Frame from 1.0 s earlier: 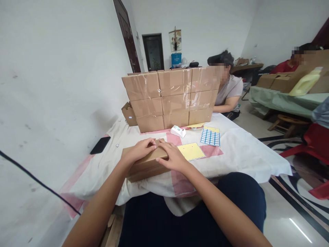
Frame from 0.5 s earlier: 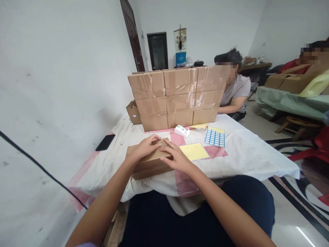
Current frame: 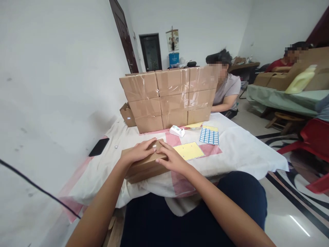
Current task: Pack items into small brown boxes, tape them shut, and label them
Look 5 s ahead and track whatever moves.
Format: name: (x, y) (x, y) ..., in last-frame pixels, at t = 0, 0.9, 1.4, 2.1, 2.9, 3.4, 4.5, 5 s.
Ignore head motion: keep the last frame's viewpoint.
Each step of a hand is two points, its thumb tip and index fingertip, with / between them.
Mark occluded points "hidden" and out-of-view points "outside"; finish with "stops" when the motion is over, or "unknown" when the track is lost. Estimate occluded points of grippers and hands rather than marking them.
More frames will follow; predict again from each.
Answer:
small brown cardboard box: (145, 163) (152, 155) (152, 155) (152, 155) (152, 155) (152, 155) (152, 155) (144, 160)
sheet of blue-bordered labels: (209, 135) (205, 133) (209, 131) (208, 139) (210, 147) (214, 147) (213, 143) (213, 143)
small label sticker: hidden hidden hidden hidden hidden (197, 133) (173, 140) (168, 150)
left hand: (157, 149)/(157, 139) (212, 141)/(215, 137) (204, 134)/(196, 129) (208, 136)/(199, 126) (201, 135)/(203, 130) (196, 132)/(199, 132) (160, 156)/(158, 151) (152, 144)/(150, 136)
right hand: (157, 161)/(155, 154) (211, 133)/(212, 135) (216, 135)/(214, 133) (206, 131)/(205, 133) (205, 134)/(207, 140) (216, 134)/(219, 133) (176, 140)/(174, 142) (170, 151)/(167, 151)

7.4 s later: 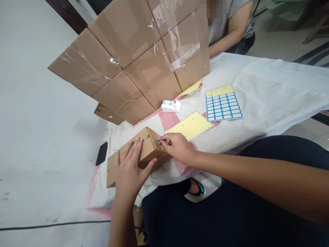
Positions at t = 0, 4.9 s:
small brown cardboard box: (139, 156) (124, 109)
small label sticker: (159, 141) (118, 114)
left hand: (154, 157)/(143, 140) (112, 116)/(112, 117)
right hand: (162, 141)/(157, 142) (116, 118)/(119, 107)

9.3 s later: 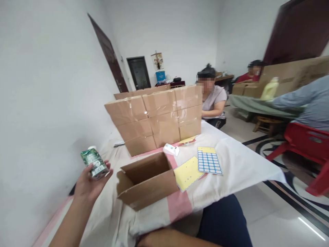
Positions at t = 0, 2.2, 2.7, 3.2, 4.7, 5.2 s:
small brown cardboard box: (148, 180) (156, 177) (155, 174) (153, 171) stops
green drink carton with white cap: (95, 163) hidden hidden (157, 178) stops
right hand: outside (176, 180)/(183, 184) unknown

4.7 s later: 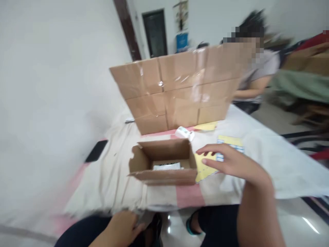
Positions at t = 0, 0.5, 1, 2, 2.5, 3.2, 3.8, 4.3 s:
small brown cardboard box: (164, 163) (164, 163) (164, 163) (164, 163) (163, 166) (167, 169) (165, 168) (163, 166)
right hand: (201, 159)/(196, 155) (203, 167)/(196, 159) (202, 163)/(196, 159) (196, 163)/(190, 158) (194, 155)/(189, 150) (186, 159)/(181, 157) (183, 155)/(183, 158) (192, 133)/(191, 130)

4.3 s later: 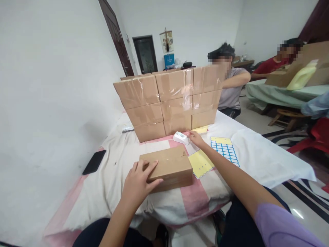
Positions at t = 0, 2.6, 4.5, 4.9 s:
white tape dispenser: (181, 138) (187, 140) stops
right hand: (188, 138)/(187, 135) (189, 135)/(189, 136) (191, 139)/(192, 140) (191, 140)/(192, 141)

